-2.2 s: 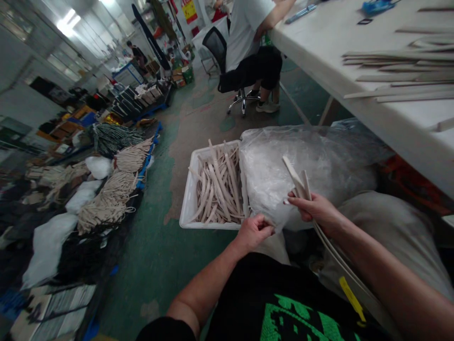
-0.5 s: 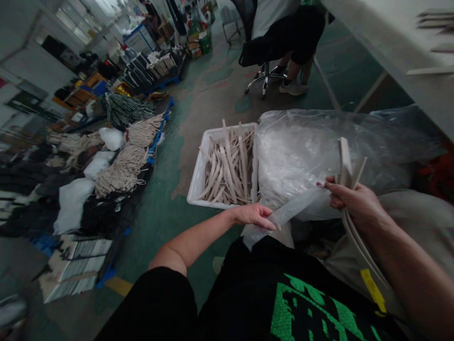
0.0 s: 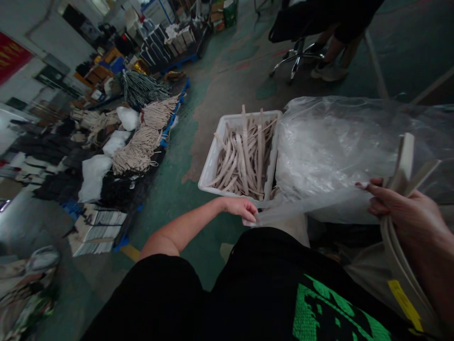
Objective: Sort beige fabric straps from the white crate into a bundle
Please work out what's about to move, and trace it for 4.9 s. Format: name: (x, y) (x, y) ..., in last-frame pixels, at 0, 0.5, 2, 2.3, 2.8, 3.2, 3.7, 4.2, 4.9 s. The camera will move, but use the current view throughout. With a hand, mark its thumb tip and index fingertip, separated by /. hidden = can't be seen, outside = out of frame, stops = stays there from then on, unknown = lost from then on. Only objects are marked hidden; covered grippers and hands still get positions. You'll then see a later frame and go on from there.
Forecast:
bundle of beige straps: (394, 213) hidden (324, 212) (310, 214) (306, 216) (307, 210) (335, 220) (319, 214) (320, 212)
clear plastic sleeve: (305, 205) (259, 166) (267, 180) (263, 176) (262, 177) (258, 179) (259, 181) (249, 187) (264, 182)
left hand: (258, 227)/(256, 224) (227, 162)/(229, 165) (268, 172)/(270, 181) (263, 169)/(264, 178) (268, 175)/(265, 182) (292, 197)/(290, 202) (287, 196)/(282, 203) (294, 203)/(290, 203) (290, 194)/(282, 196)

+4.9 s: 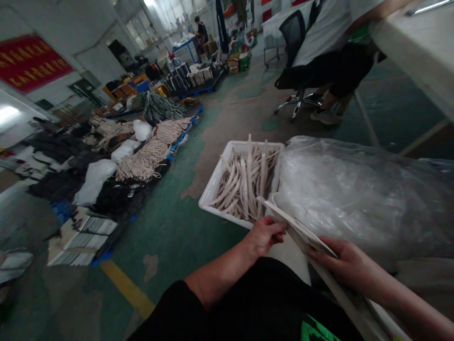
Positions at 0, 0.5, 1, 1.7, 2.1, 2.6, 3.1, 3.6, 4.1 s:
bundle of beige straps: (319, 246) (319, 253) (327, 253) (329, 242) (347, 244) (326, 245) (357, 250) (381, 242) (393, 239)
clear plastic sleeve: (266, 208) (268, 208) (271, 209) (294, 219) (297, 225) (293, 220) (268, 233) (295, 282) (301, 285)
left hand: (290, 224)/(283, 225) (286, 219)/(280, 219) (288, 222)/(281, 222) (309, 231)/(303, 231) (298, 218)/(288, 222) (305, 234)/(301, 236) (228, 183)/(233, 182) (311, 222)/(308, 231) (323, 240)/(312, 252)
right hand: (301, 250)/(303, 253) (305, 256)/(310, 260) (310, 253)/(313, 256) (309, 241)/(305, 242) (321, 242)/(314, 232) (318, 245)/(312, 241) (339, 257)/(332, 260) (353, 221)/(331, 212) (358, 220)/(341, 219)

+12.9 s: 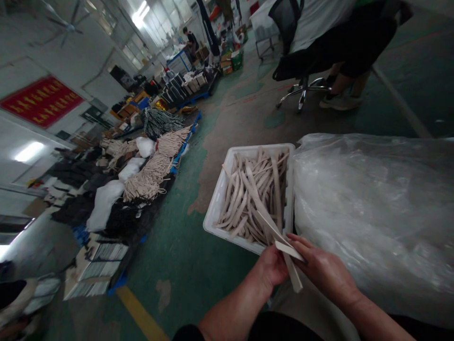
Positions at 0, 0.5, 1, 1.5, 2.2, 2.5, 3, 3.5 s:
bundle of beige straps: (292, 254) (296, 249) (347, 279) (347, 263) (359, 264) (366, 262) (366, 266) (352, 265)
clear plastic sleeve: (268, 225) (272, 223) (282, 281) (312, 280) (327, 261) (329, 262) (329, 267) (333, 289)
left hand: (288, 243)/(291, 245) (279, 235)/(294, 244) (258, 197)/(260, 200) (280, 203)/(295, 207) (313, 216)/(308, 216) (343, 240)/(336, 241) (316, 218)/(318, 217) (334, 232)/(333, 230)
right hand: (297, 255)/(283, 243) (293, 253)/(294, 258) (326, 294)/(333, 309) (322, 260)/(317, 263) (336, 257)/(338, 266) (341, 256)/(338, 260) (339, 259)/(338, 265) (330, 259)/(330, 262)

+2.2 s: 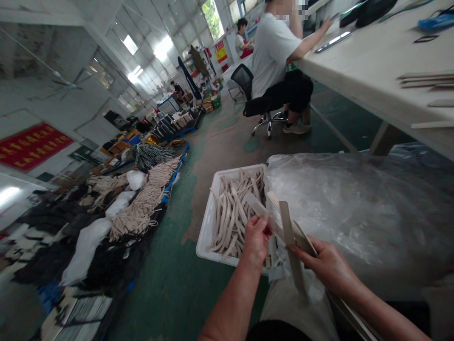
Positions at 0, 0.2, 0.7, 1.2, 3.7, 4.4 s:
bundle of beige straps: (304, 248) (307, 245) (306, 248) (304, 252) (346, 270) (353, 276)
clear plastic sleeve: (284, 251) (286, 252) (285, 255) (292, 274) hidden hidden
clear plastic sleeve: hidden hidden hidden hidden (279, 270) (174, 216)
left hand: (268, 217)/(270, 219) (289, 231)/(290, 235) (269, 218)/(274, 218) (283, 227)/(287, 227) (276, 274)/(273, 273) (176, 203)/(178, 205)
right hand: (288, 246)/(294, 255) (290, 244)/(294, 250) (287, 246)/(293, 253) (287, 250)/(291, 255) (305, 232)/(309, 241) (314, 243)/(308, 240)

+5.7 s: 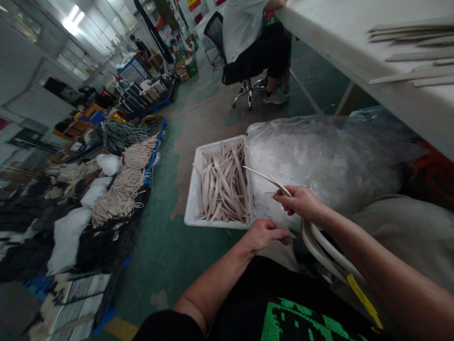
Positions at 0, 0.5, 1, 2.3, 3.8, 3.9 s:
bundle of beige straps: (306, 223) (298, 205) (303, 204) (294, 213) hidden (283, 225)
clear plastic sleeve: (284, 232) (275, 215) (282, 221) (253, 207) (232, 206) (231, 206)
left hand: (293, 234)/(289, 239) (276, 212)/(278, 216) (289, 224)/(289, 226) (241, 196)/(245, 203) (239, 205)/(242, 210) (242, 207)/(245, 212)
right hand: (272, 197)/(276, 200) (277, 182)/(271, 190) (285, 182)/(276, 187) (272, 213)/(282, 221) unknown

